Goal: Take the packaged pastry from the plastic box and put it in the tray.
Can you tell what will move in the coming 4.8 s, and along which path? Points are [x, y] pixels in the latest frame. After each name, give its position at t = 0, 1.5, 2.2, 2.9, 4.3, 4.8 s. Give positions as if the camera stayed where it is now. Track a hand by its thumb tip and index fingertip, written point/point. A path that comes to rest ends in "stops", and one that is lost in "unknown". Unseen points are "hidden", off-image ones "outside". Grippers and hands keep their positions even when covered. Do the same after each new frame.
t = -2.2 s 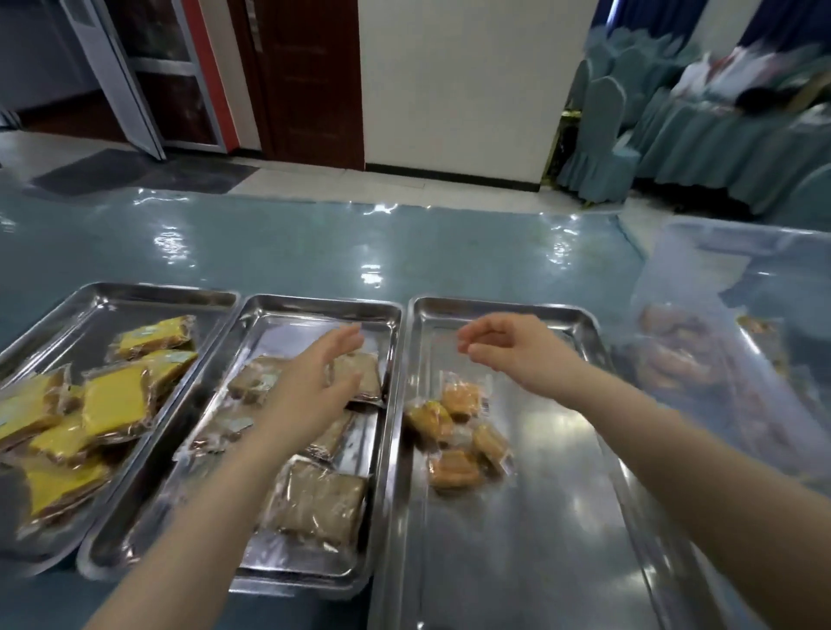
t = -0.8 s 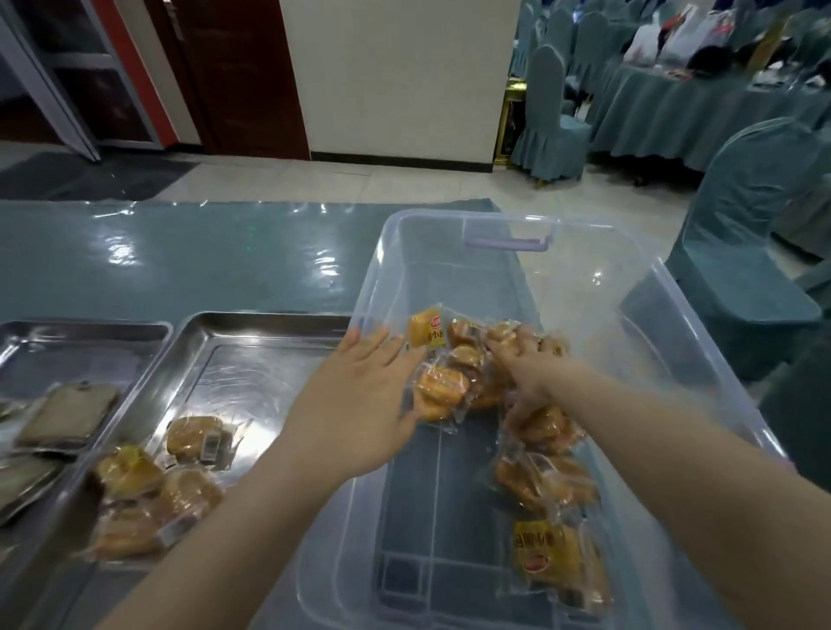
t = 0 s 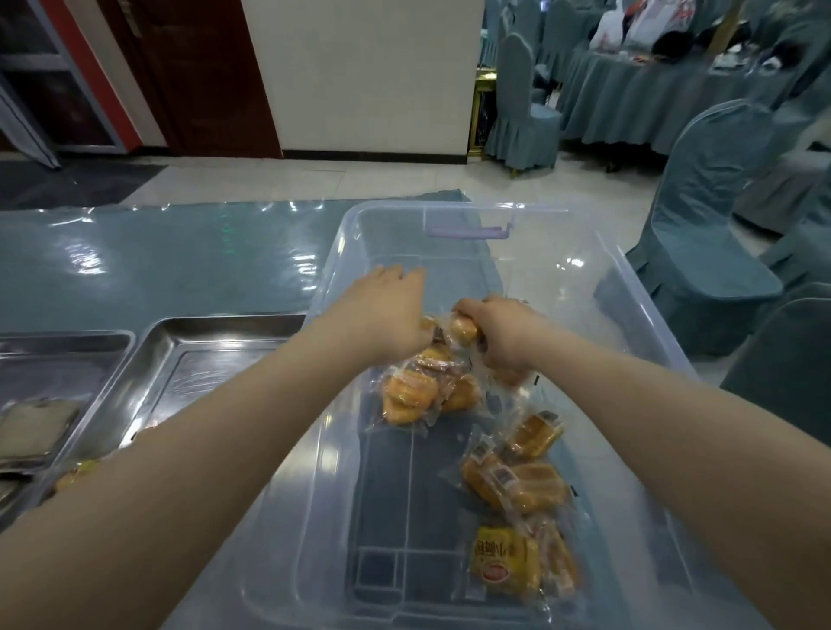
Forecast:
large bunch of wrapped golden buns: [448, 364] [425, 244] [82, 438] [161, 539] stops
handful of wrapped golden buns: [510, 520] [510, 520] [510, 520] [510, 520] [510, 520] [477, 461]
left hand: [435, 330]/[421, 267] [377, 235]/[374, 217] [45, 460]/[24, 451] [51, 497]/[78, 437] [377, 428]/[366, 333] [375, 424]/[370, 338]
right hand: [482, 346]/[455, 313] [462, 241]/[457, 167] [90, 421]/[49, 348] [164, 473]/[158, 411] [540, 539]/[456, 460] [492, 457]/[456, 431]

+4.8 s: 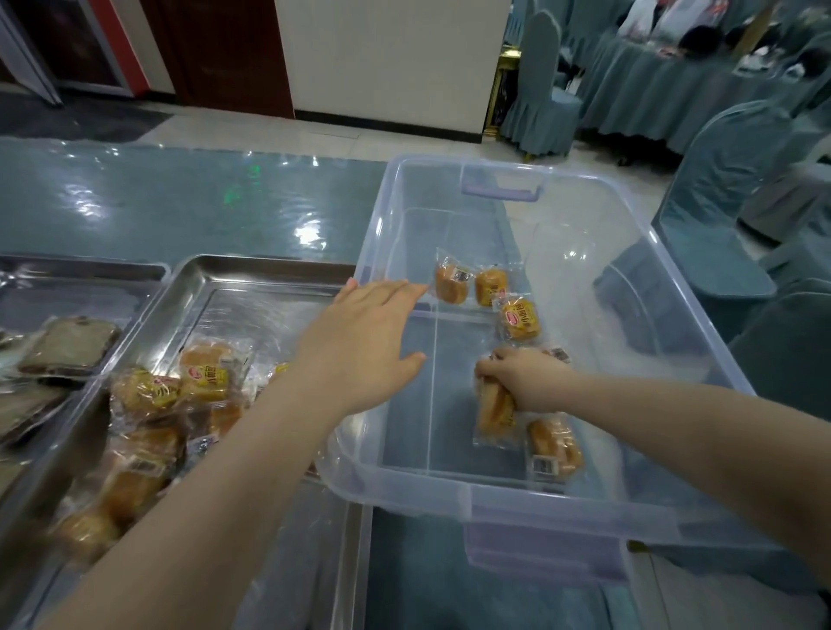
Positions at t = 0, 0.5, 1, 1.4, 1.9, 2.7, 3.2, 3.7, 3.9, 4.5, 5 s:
handful of wrapped golden buns: [500, 396] [441, 254] [165, 349] [251, 363] [264, 417] stops
small bunch of wrapped golden buns: [545, 364] [545, 364] [545, 364] [545, 364] [542, 368] [537, 374] [516, 344] [504, 349] [502, 349] [500, 324] [449, 208]
pair of wrapped golden buns: [471, 283] [471, 283] [471, 283] [471, 283] [471, 283] [471, 283] [471, 283] [479, 285] [475, 290] [470, 261] [356, 126]
left hand: [428, 342]/[427, 267] [341, 270]/[330, 200] [3, 342]/[30, 329] [80, 374]/[89, 336] [182, 308]/[197, 273] [449, 278]/[456, 236] [461, 273]/[463, 238] [467, 292]/[485, 261] [485, 309]/[478, 275] [480, 246]/[474, 245] [356, 95]/[336, 99]
right hand: [508, 400]/[476, 375] [436, 276]/[431, 219] [94, 421]/[106, 303] [168, 380]/[190, 318] [326, 305]/[327, 260] [540, 418]/[492, 368] [516, 358]/[508, 331] [488, 368]/[489, 317] [484, 364]/[492, 319] [490, 321]/[498, 297] [430, 209]/[464, 169]

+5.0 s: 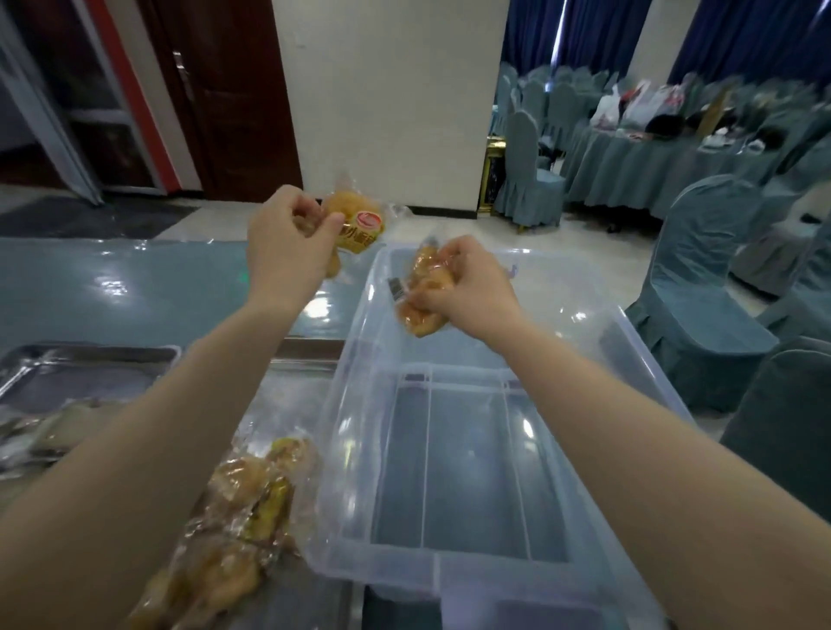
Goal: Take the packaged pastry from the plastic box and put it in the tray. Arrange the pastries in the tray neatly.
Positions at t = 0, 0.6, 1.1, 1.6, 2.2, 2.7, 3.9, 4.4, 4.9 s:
clear plastic storage box: [487, 435] [487, 435] [487, 435] [487, 435] [514, 441] [466, 566] hidden hidden hidden
small bunch of wrapped golden buns: [426, 292] [198, 430] [243, 474] [259, 500] [259, 500] [259, 500] hidden hidden hidden
pair of wrapped golden buns: [345, 227] [191, 395] [256, 412] stops
wrapped brown square cake: [75, 426] [75, 426] [75, 426] [75, 426] [75, 426] [75, 426] [52, 418] [101, 378] [98, 377]
left hand: [339, 211]/[323, 215] [129, 416]/[124, 393] [126, 488]/[144, 447] [136, 484]/[151, 440] [216, 560]/[222, 503] outside/[20, 588] outside outside outside
right hand: [406, 296]/[435, 261] [137, 441]/[192, 380] [205, 473]/[230, 437] [258, 463]/[263, 411] [346, 571]/[384, 564] outside/[150, 559] [14, 437]/[54, 426] [98, 413]/[97, 374] [75, 416]/[94, 384]

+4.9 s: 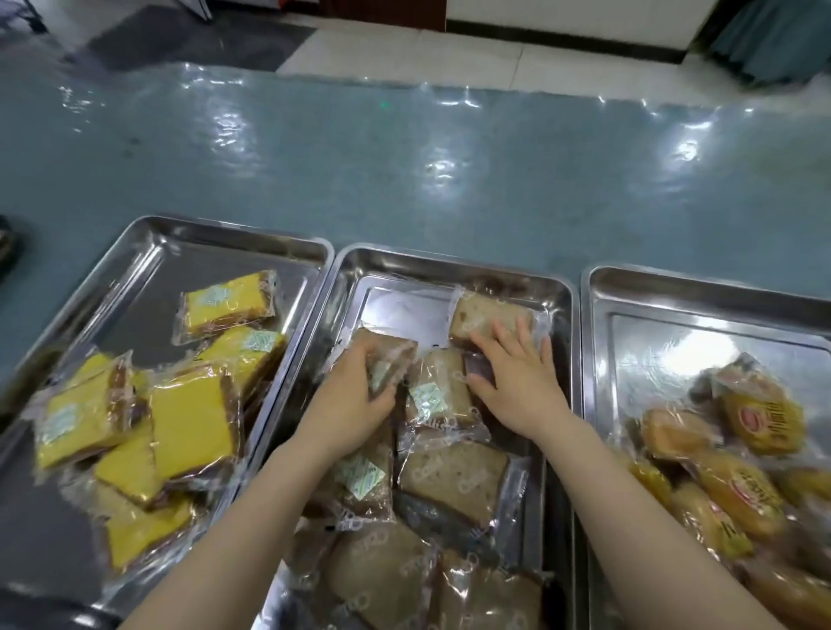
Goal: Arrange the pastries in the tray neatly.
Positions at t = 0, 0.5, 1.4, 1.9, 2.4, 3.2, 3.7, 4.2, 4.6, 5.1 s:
wrapped brown square cake: [380, 360] [367, 328] [411, 309] stops
wrapped brown square cake: [438, 388] [438, 388] [438, 388] [459, 414] [484, 399] [491, 394] stops
wrapped brown square cake: [360, 474] [360, 474] [360, 474] [360, 474] [359, 468] [324, 393] [385, 378] [389, 371] stops
wrapped brown square cake: [453, 478] [453, 478] [453, 478] [453, 478] [453, 478] [453, 478] [453, 478] [453, 478] [452, 493] [457, 501]
wrapped brown square cake: [309, 552] [309, 552] [309, 552] [309, 552] [309, 552] [309, 552] [309, 552] [309, 552] [333, 527] [326, 533]
left hand: [395, 386]/[381, 345] [310, 319]/[323, 316] [407, 352]/[413, 307] [378, 374]/[381, 320] [346, 470]/[315, 410] [322, 396]/[312, 373] [412, 423]/[403, 363] [400, 428]/[393, 365] [287, 528]/[335, 494] [324, 517]/[323, 486]
right hand: [468, 369]/[471, 324] [436, 440]/[445, 390] [464, 367]/[477, 329] [472, 395]/[494, 377] [500, 376]/[514, 353] [460, 434]/[481, 374] [459, 432]/[479, 380] [461, 444]/[481, 388] [464, 492]/[489, 428] [460, 527]/[463, 469]

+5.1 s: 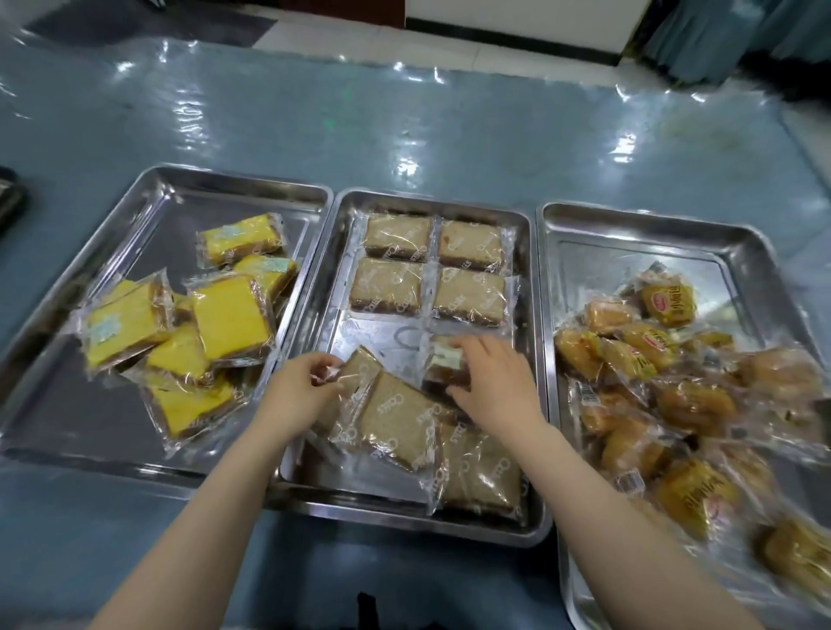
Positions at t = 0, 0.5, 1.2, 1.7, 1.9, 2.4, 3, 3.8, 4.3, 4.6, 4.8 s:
wrapped brown square cake: [449, 362] [466, 348] [467, 340] [471, 345] [470, 346] [468, 355] [468, 355] [466, 364] stops
wrapped brown square cake: [348, 394] [348, 324] [379, 339] [370, 343] [372, 344] [369, 345] [369, 345] [373, 354] [386, 354] stops
wrapped brown square cake: [400, 420] [400, 420] [400, 420] [400, 420] [400, 420] [386, 426] [364, 422] [357, 441] stops
wrapped brown square cake: [479, 469] [479, 469] [479, 469] [479, 469] [479, 469] [477, 471] [466, 433] stops
left hand: [345, 383]/[342, 362] [336, 316]/[340, 295] [373, 339]/[381, 299] [399, 371]/[384, 319] [393, 379]/[380, 323] [375, 434]/[385, 389] [379, 443]/[373, 385] [408, 391]/[405, 345] [418, 318]/[408, 274] stops
right hand: [452, 384]/[452, 342] [466, 390]/[453, 343] [494, 322]/[469, 307] [438, 376]/[439, 329] [451, 372]/[448, 329] [445, 434]/[452, 425] [420, 439]/[433, 387] [435, 374]/[443, 338] [436, 306]/[452, 269] [435, 306]/[444, 279] [437, 303]/[444, 283]

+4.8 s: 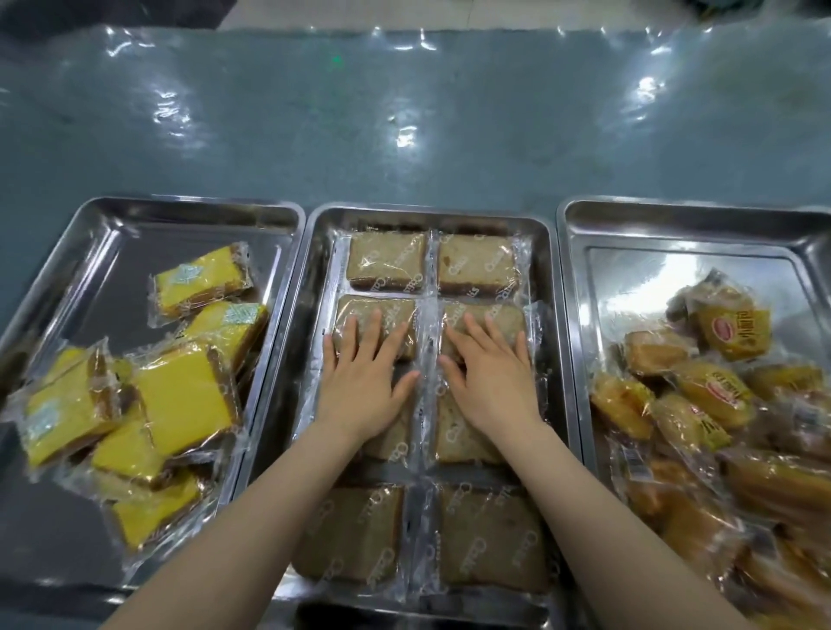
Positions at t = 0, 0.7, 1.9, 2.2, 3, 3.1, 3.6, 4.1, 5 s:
wrapped yellow square cake: [68, 408] [68, 408] [120, 245] [134, 236] [128, 243] [128, 243] [146, 256] [122, 253] [122, 256]
wrapped yellow square cake: [227, 330] [227, 330] [240, 276] [252, 270] [224, 261] [225, 252] stops
wrapped yellow square cake: [201, 279] [201, 279] [201, 279] [201, 279] [128, 321] [118, 325] [69, 329] stops
wrapped yellow square cake: hidden hidden [24, 317] [24, 317] [24, 317] [24, 317] [24, 317] [24, 317] [23, 343]
wrapped yellow square cake: [183, 397] [161, 405] [71, 426] stops
left hand: [417, 366]/[403, 315] [205, 406]/[174, 341] [102, 231]/[97, 219] [158, 240]/[156, 204] [143, 352]/[153, 291] [136, 358]/[148, 298] [186, 281]/[174, 235] [137, 291]/[115, 235] [92, 360]/[114, 331]
right hand: [440, 351]/[448, 319] [243, 401]/[263, 355] [213, 307]/[228, 270] [226, 300]/[241, 268] [229, 278]/[215, 256] [217, 285]/[217, 247] [190, 300]/[217, 253] [200, 294]/[212, 265] [156, 361]/[186, 330]

